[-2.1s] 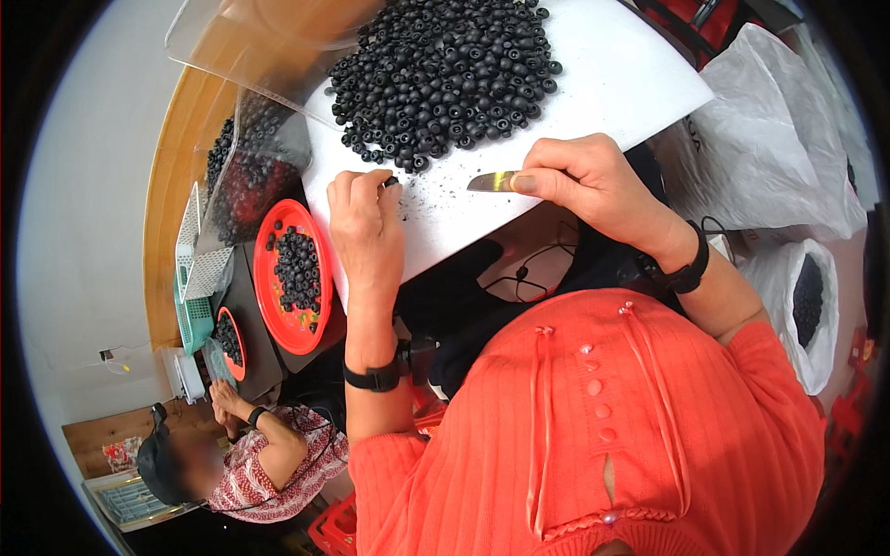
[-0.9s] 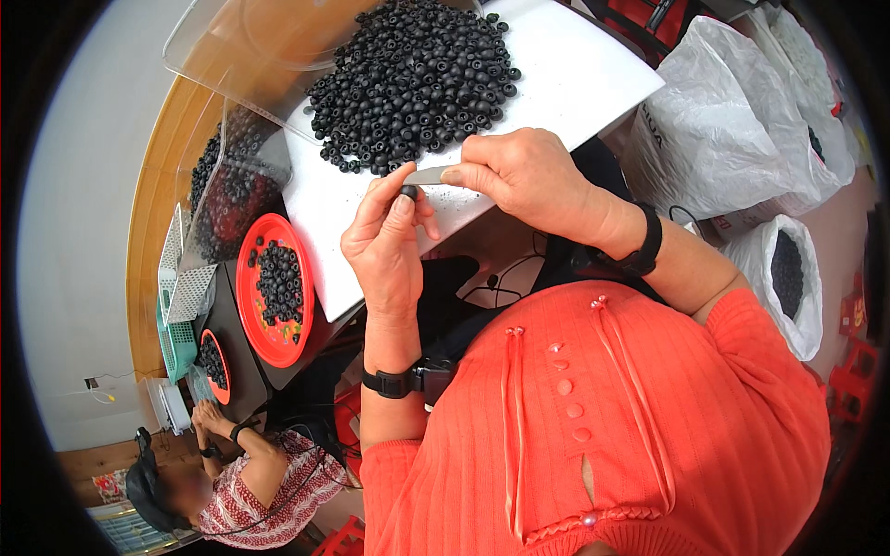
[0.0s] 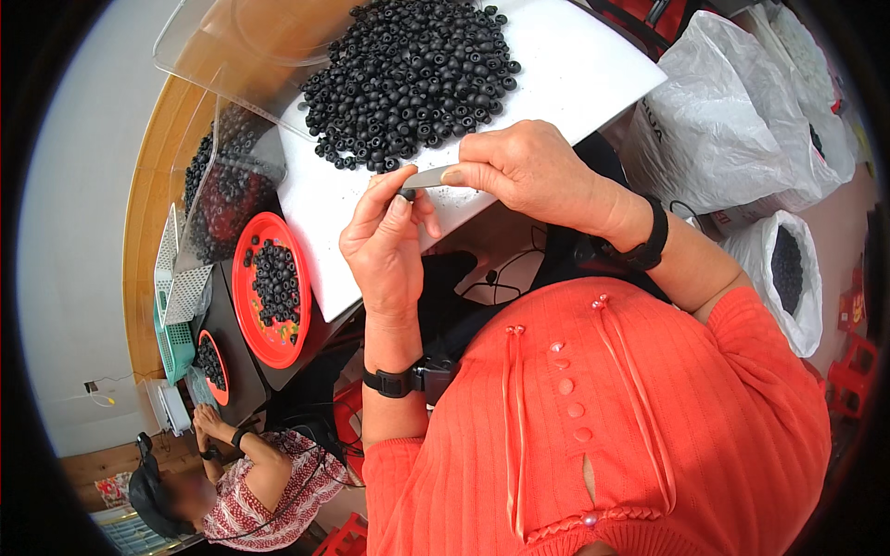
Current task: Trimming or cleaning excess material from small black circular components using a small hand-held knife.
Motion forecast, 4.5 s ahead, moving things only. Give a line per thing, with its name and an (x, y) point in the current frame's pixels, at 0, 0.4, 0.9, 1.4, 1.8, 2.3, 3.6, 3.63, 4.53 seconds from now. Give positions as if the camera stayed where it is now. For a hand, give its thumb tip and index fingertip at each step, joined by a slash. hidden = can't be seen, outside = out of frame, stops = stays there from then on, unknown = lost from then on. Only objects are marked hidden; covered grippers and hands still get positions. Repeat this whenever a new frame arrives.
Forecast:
small knife with yellow handle: (455, 175) (453, 176) (453, 178) (454, 179) (463, 167) (456, 177) (459, 174) (459, 175) (494, 147)
left hand: (404, 196)/(407, 166) (399, 198)/(406, 166) (399, 201)/(409, 171) (399, 201)/(411, 172) (397, 192)/(406, 158) (397, 200)/(407, 166) (398, 195)/(412, 163) (398, 195)/(411, 163) (322, 228)/(307, 207)
right hand: (450, 177)/(480, 173) (450, 177)/(480, 174) (448, 184)/(480, 177) (451, 185)/(478, 176) (461, 169)/(482, 169) (454, 182)/(480, 174) (458, 179)/(476, 174) (459, 179)/(477, 174) (489, 148)/(494, 170)

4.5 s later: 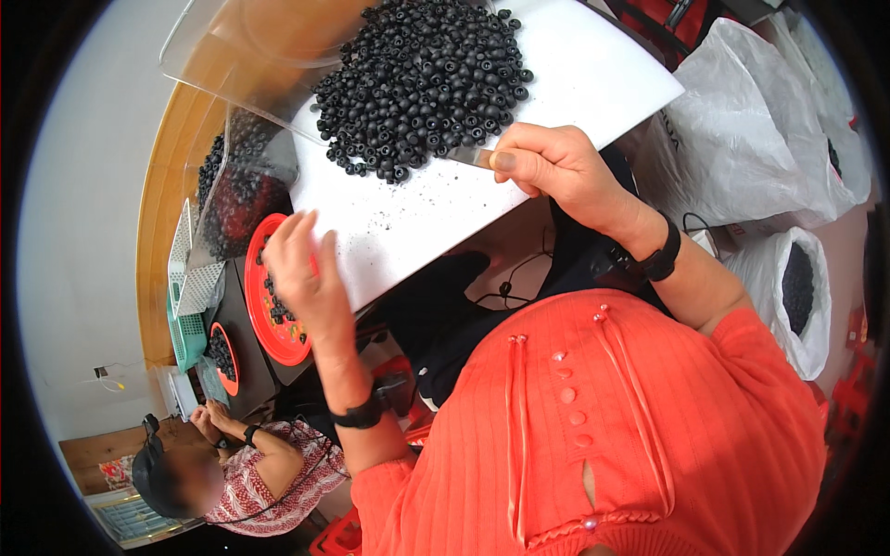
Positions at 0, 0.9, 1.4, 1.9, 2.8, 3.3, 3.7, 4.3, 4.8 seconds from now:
small knife with yellow handle: (501, 161) (515, 132) (540, 131) stops
left hand: (330, 234)/(315, 213) (439, 423)/(447, 403) outside/(408, 546) (374, 323)/(376, 312) (433, 299)/(436, 291) (441, 316)/(445, 311) (469, 313)/(473, 314) (469, 327)/(473, 322) (471, 335)/(475, 329)
right hand: (496, 162)/(502, 183) (500, 144)/(502, 126) (448, 472)/(452, 432) (426, 544)/(422, 513) outside/(373, 547) outside outside outside outside

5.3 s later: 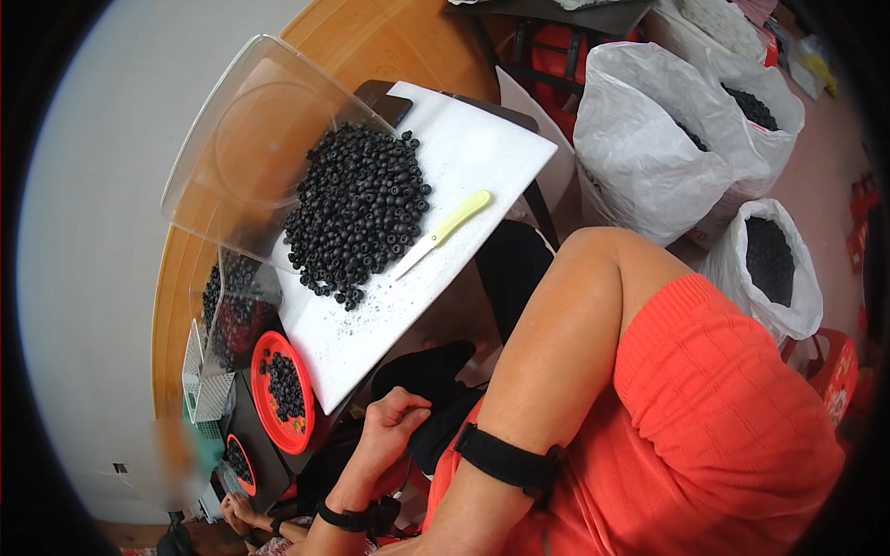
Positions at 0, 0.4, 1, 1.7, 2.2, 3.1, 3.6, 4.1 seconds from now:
small knife with yellow handle: (442, 232) (442, 232) (435, 241) (435, 245) (406, 281) (388, 278) (380, 290) (385, 283)
small black round bead: hidden hidden hidden (349, 296) (345, 298) (339, 307) (342, 318) (354, 315)
left hand: (427, 414)/(429, 406) (431, 402)/(431, 390) (354, 313)/(350, 311) (356, 302)/(347, 296) (352, 305)/(340, 298) (342, 309)/(336, 305) (346, 321)/(344, 312) (346, 319)/(349, 295)
right hand: outside outside (437, 239)/(439, 227) (441, 251)/(436, 243) (412, 285)/(418, 274) (395, 282)/(400, 273) (381, 294)/(398, 279) (386, 288)/(406, 277)

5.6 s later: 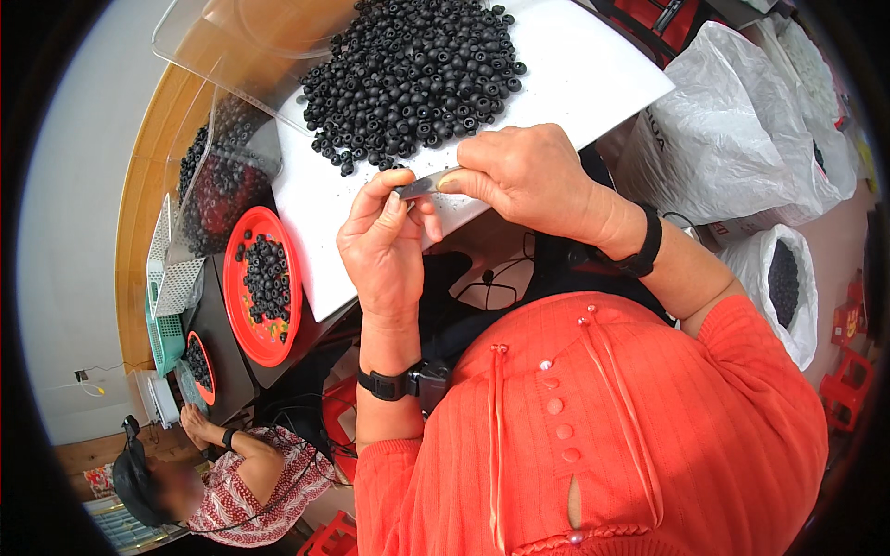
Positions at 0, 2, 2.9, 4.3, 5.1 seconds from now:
small knife with yellow handle: (449, 179) (441, 173) (471, 148) (449, 161) (446, 165)
small black round bead: (399, 193) (400, 194) (224, 278) hidden hidden
left hand: (394, 194)/(403, 164) (392, 192)/(400, 160) (224, 282)/(219, 263) (395, 187)/(400, 161) (398, 184)/(409, 148)
right hand: (448, 178)/(485, 171) (441, 180)/(473, 172) (464, 157)/(486, 165) (443, 165)/(477, 163) (442, 168)/(477, 164)

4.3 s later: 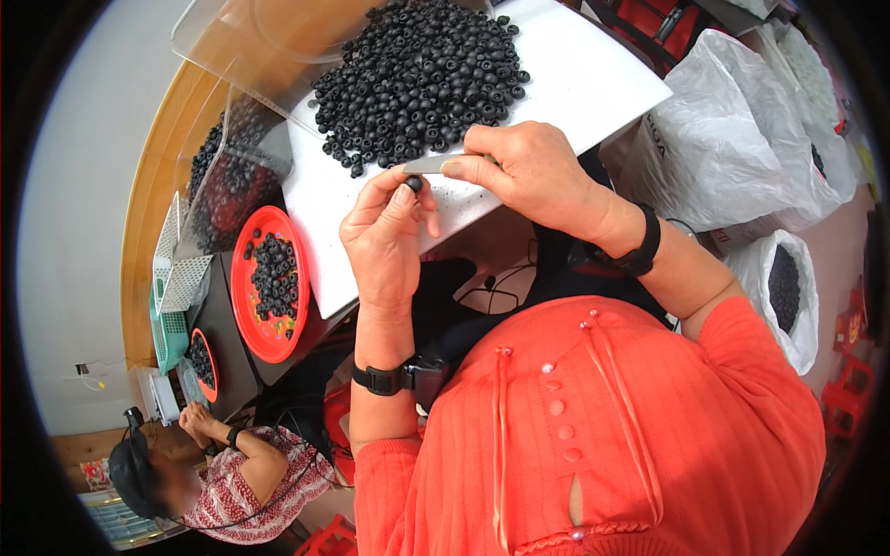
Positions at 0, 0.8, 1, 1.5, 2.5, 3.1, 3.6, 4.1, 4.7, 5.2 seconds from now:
small knife with yellow handle: (456, 164) (453, 168) (453, 168) (453, 166) (452, 171) (467, 148) (474, 153) stops
small black round bead: (413, 183) (416, 183) (416, 182) (419, 181) (420, 184) (426, 181) (252, 267) hidden hidden hidden
small black round bead: hidden hidden hidden hidden hidden hidden hidden (390, 168) (390, 168) (394, 208)
left hand: (404, 188)/(410, 163) (407, 185)/(418, 152) (406, 184)/(418, 152) (410, 184)/(420, 151) (411, 184)/(423, 153) (418, 187)/(431, 153) (255, 269)/(250, 244) (391, 182)/(378, 179) (386, 211)/(379, 197) (387, 213)/(380, 206)
right hand: (450, 168)/(483, 167) (450, 171)/(483, 168) (451, 170)/(480, 168) (452, 168)/(481, 168) (445, 180)/(480, 172) (462, 153)/(487, 167) (469, 160)/(496, 169) stops

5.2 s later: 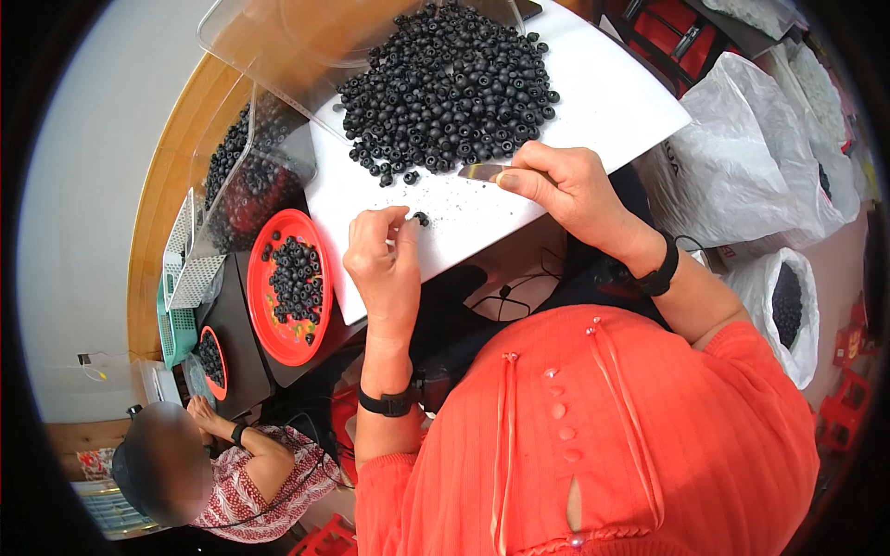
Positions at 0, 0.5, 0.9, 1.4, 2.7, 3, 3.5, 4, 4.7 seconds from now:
small knife with yellow handle: (509, 175) (502, 182) (493, 184) (482, 184) (475, 195) (485, 182) (480, 190) (504, 185) (517, 171)
small black round bead: (420, 218) (415, 216) (408, 209) (427, 204) (428, 206) (427, 200) (429, 201) (444, 201) hidden
left hand: (412, 223)/(406, 216) (412, 222)/(409, 212) (407, 218)/(406, 203) (421, 205)/(428, 186) (422, 204)/(431, 179) (420, 204)/(428, 176) (421, 206)/(430, 176) (426, 207)/(438, 183) (366, 238)/(347, 213)
right hand: (500, 181)/(518, 183) (496, 186)/(526, 192) (492, 187)/(518, 187) (472, 190)/(504, 189) (476, 197)/(506, 195) (483, 189)/(512, 191) (478, 197)/(507, 194) (495, 187)/(514, 190) (512, 175)/(519, 183)

